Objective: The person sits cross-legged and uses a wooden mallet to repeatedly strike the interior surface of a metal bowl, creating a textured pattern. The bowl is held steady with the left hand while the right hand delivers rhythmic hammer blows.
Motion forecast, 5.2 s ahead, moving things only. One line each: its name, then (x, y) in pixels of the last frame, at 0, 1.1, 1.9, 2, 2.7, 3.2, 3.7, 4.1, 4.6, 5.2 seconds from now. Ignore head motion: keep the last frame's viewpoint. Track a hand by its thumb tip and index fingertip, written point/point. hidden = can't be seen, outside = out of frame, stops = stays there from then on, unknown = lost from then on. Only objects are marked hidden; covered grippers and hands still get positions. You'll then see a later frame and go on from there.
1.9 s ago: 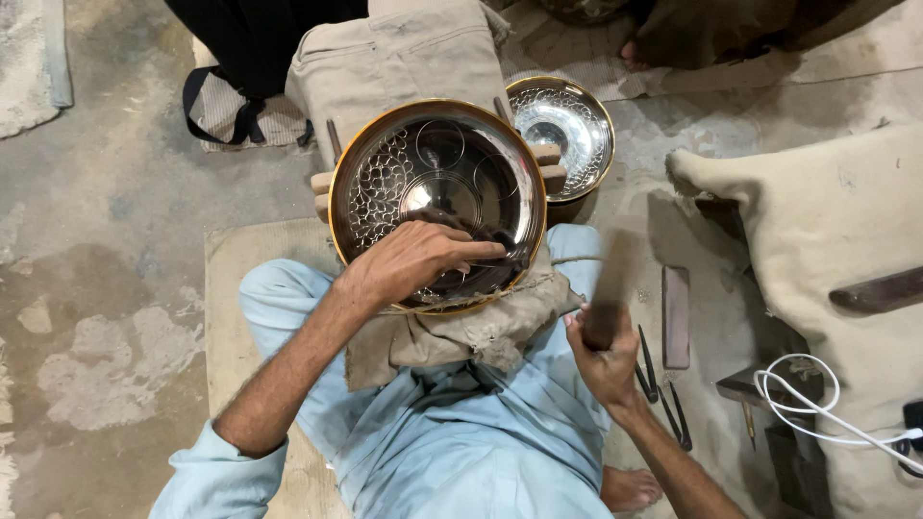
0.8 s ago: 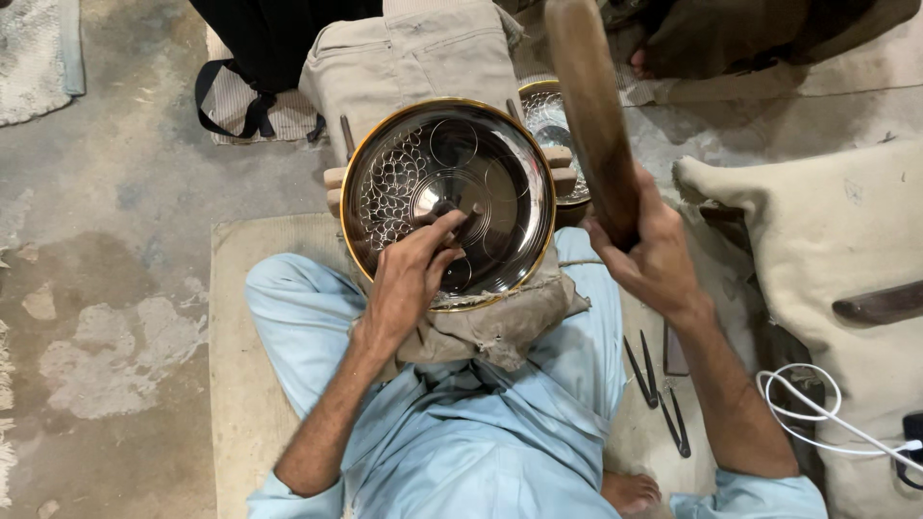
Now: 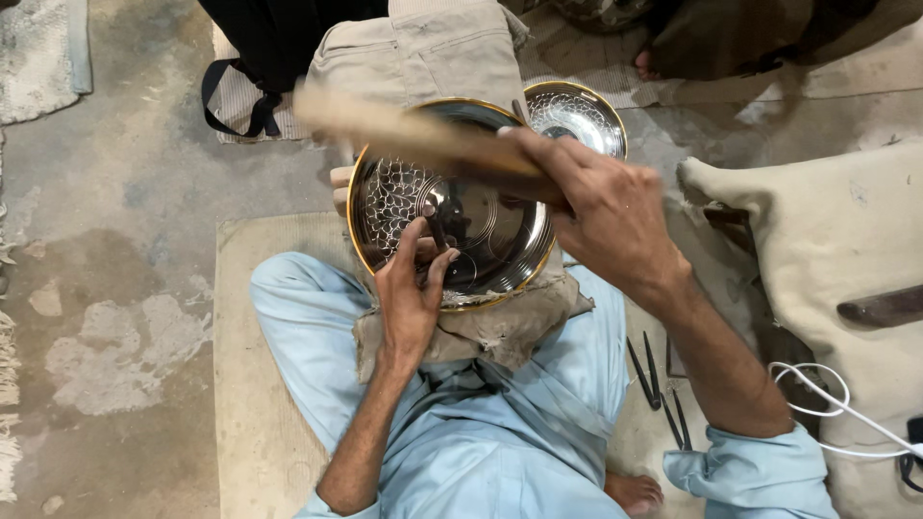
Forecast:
wooden mallet stick: (454, 148) (443, 173) (468, 164) (505, 182) (527, 203) (559, 222) (648, 223) (630, 241) (589, 240) (581, 229)
small dark metal chisel: (437, 234) (428, 243) (437, 236) (441, 238) (464, 234) (495, 248) (502, 249) (503, 254) (476, 240) (489, 246)
left hand: (450, 252)/(429, 215) (448, 250)/(417, 224) (452, 249)/(429, 221) (454, 251)/(429, 216) (461, 255)/(456, 213) (477, 271)/(507, 227) (473, 274)/(513, 232) (480, 277)/(511, 236) (470, 263)/(480, 218) (474, 275)/(495, 229)
right hand: (551, 188)/(518, 130) (536, 206)/(501, 140) (548, 196)/(513, 140) (563, 186)/(527, 149) (603, 217)/(570, 185) (611, 265)/(607, 224) (598, 283)/(610, 266) (603, 278)/(614, 261) (621, 294)/(625, 257) (607, 290)/(621, 235)

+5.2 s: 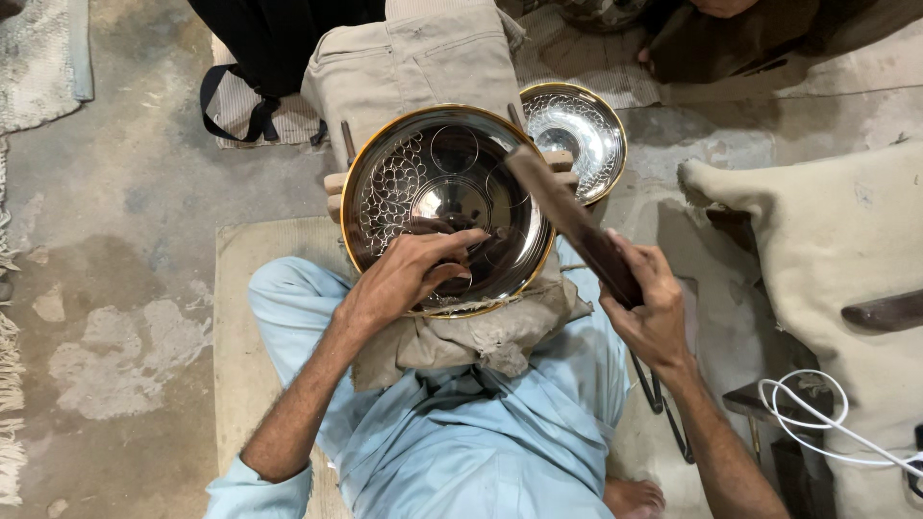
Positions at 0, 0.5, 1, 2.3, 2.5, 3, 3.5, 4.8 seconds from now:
wooden mallet stick: (574, 228) (557, 252) (560, 240) (507, 201) (484, 169) (514, 192) (474, 165) (530, 155)
small dark metal chisel: (480, 245) (481, 257) (474, 249) (419, 251) (421, 246) (426, 243) (432, 243) (447, 245)
left hand: (466, 274)/(486, 228) (458, 280)/(494, 237) (462, 274)/(484, 233) (440, 270)/(410, 235) (442, 270)/(413, 233) (445, 267)/(414, 224) (447, 267)/(421, 224) (448, 271)/(441, 230)
right hand: (601, 290)/(613, 234) (599, 292)/(596, 249) (603, 274)/(592, 229) (536, 202)/(491, 174) (550, 200)/(520, 153) (570, 207)/(533, 162) (555, 208)/(532, 147) (581, 221)/(575, 160)

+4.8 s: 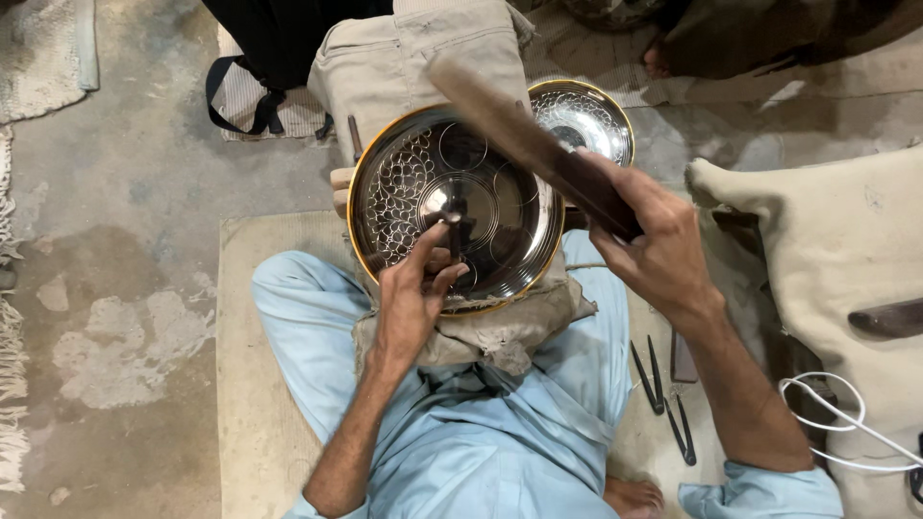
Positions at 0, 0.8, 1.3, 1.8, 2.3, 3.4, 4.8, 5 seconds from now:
wooden mallet stick: (541, 151) (570, 271) (563, 275) (541, 176) (591, 172) (629, 338) (639, 246) (608, 198)
small dark metal chisel: (454, 241) (497, 269) (504, 283) (448, 225) (505, 238) (526, 290) (494, 245) (472, 235)
left hand: (455, 267)/(448, 226) (462, 282)/(512, 251) (476, 284)/(516, 267) (445, 261)/(448, 207) (490, 266)/(516, 221) (490, 274)/(534, 275) (467, 263)/(501, 224) (458, 261)/(481, 215)
right hand: (591, 218)/(587, 157) (604, 308)/(607, 271) (599, 308)/(603, 281) (545, 249)/(562, 210) (567, 243)/(592, 223) (589, 303)/(610, 300) (603, 282)/(614, 260) (602, 252)/(640, 205)

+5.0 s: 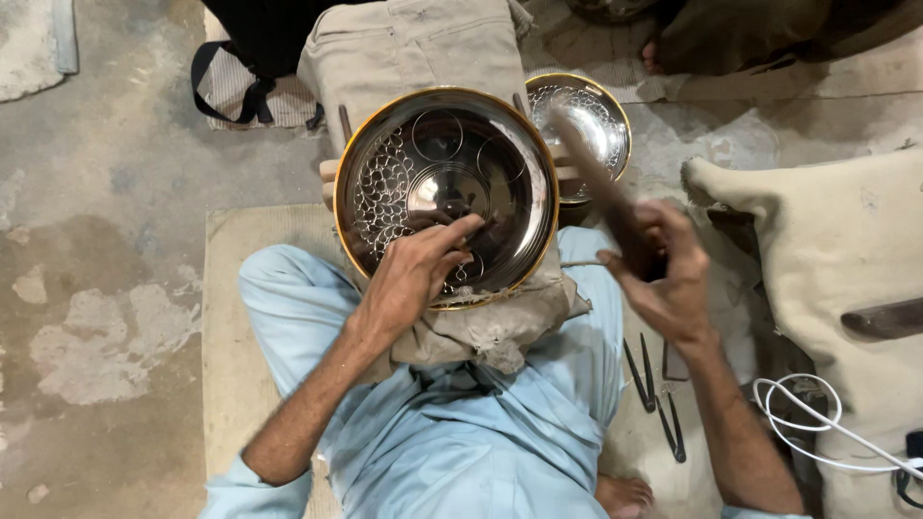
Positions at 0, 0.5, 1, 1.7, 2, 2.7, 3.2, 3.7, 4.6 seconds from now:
wooden mallet stick: (609, 199) (550, 188) (536, 193) (519, 155) (546, 185) (590, 253) (597, 301) (632, 278) (656, 302)
small dark metal chisel: (470, 235) (462, 230) (453, 234) (437, 227) (470, 235) (499, 252) (515, 280) (527, 255) (527, 271)
left hand: (456, 262)/(480, 215) (456, 252)/(458, 210) (448, 258)/(441, 216) (454, 255)/(433, 214) (472, 257)/(479, 213) (468, 273)/(512, 235) (484, 272)/(524, 261) (496, 270)/(534, 240) (488, 259)/(534, 254)
right hand: (602, 254)/(641, 207) (595, 204)/(574, 165) (581, 203)/(529, 162) (579, 192)/(558, 145) (612, 237)/(603, 178) (626, 282)/(629, 258) (621, 304)/(625, 293) (619, 299)/(633, 294) (612, 298)/(626, 293)

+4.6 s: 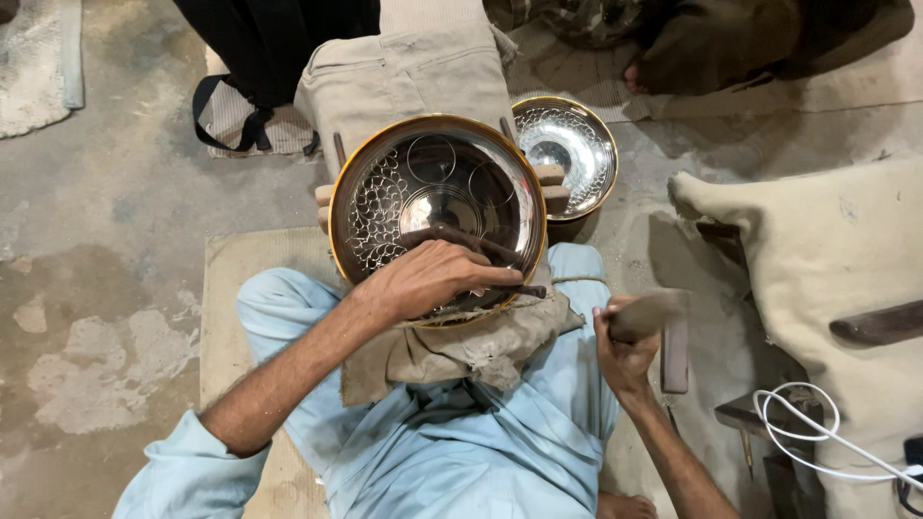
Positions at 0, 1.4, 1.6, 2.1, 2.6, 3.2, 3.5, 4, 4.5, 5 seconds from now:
wooden mallet stick: (645, 316) (505, 189) (485, 144) (521, 155) (534, 218) (617, 251) (663, 273) (605, 342) (640, 262) (497, 162)
small dark metal chisel: (516, 288) (437, 247) (443, 243) (451, 243) (461, 249) (487, 257) (504, 272) (506, 308) (428, 228) (424, 229)
left hand: (478, 277)/(523, 272) (452, 269)/(432, 228) (455, 267)/(431, 226) (458, 270)/(443, 225) (462, 273)/(461, 226) (470, 286)/(492, 241) (477, 295)/(512, 258) (471, 297)/(515, 291) (444, 251)/(421, 204) (445, 248)/(418, 209)
right hand: (602, 312)/(615, 307) (557, 218)/(518, 172) (577, 202)/(556, 131) (604, 207)/(590, 141) (600, 236)/(570, 197) (626, 275)/(630, 217) (610, 299)/(627, 278) (600, 330)/(611, 314) (571, 306)/(584, 298) (578, 210)/(570, 145)

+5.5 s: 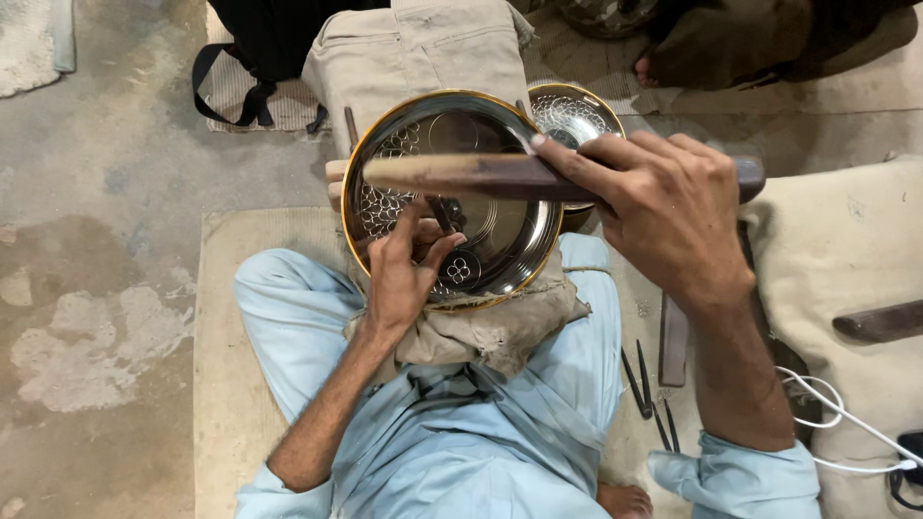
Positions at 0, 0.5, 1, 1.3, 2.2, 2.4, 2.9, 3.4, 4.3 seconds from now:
wooden mallet stick: (548, 177) (560, 185) (565, 181) (587, 198) (579, 234) (594, 193) (541, 194) (515, 182) (489, 136)
small dark metal chisel: (441, 218) (464, 214) (483, 227) (486, 230) (489, 236) (464, 210) (465, 224) (456, 220) (437, 220)
left hand: (457, 238)/(430, 196) (462, 236)/(455, 194) (468, 249)/(482, 203) (475, 254)/(490, 210) (460, 253)/(512, 219) (459, 241)/(461, 191) (459, 242)/(464, 195) (458, 240)/(449, 195) (452, 245)/(430, 203)
right hand: (593, 185)/(542, 131) (612, 198)/(591, 150) (621, 229)/(619, 176) (623, 248)/(633, 201) (606, 287)/(616, 256) (606, 265)/(629, 213) (601, 213)/(581, 160) (584, 197)/(554, 146) (582, 189)/(552, 122)

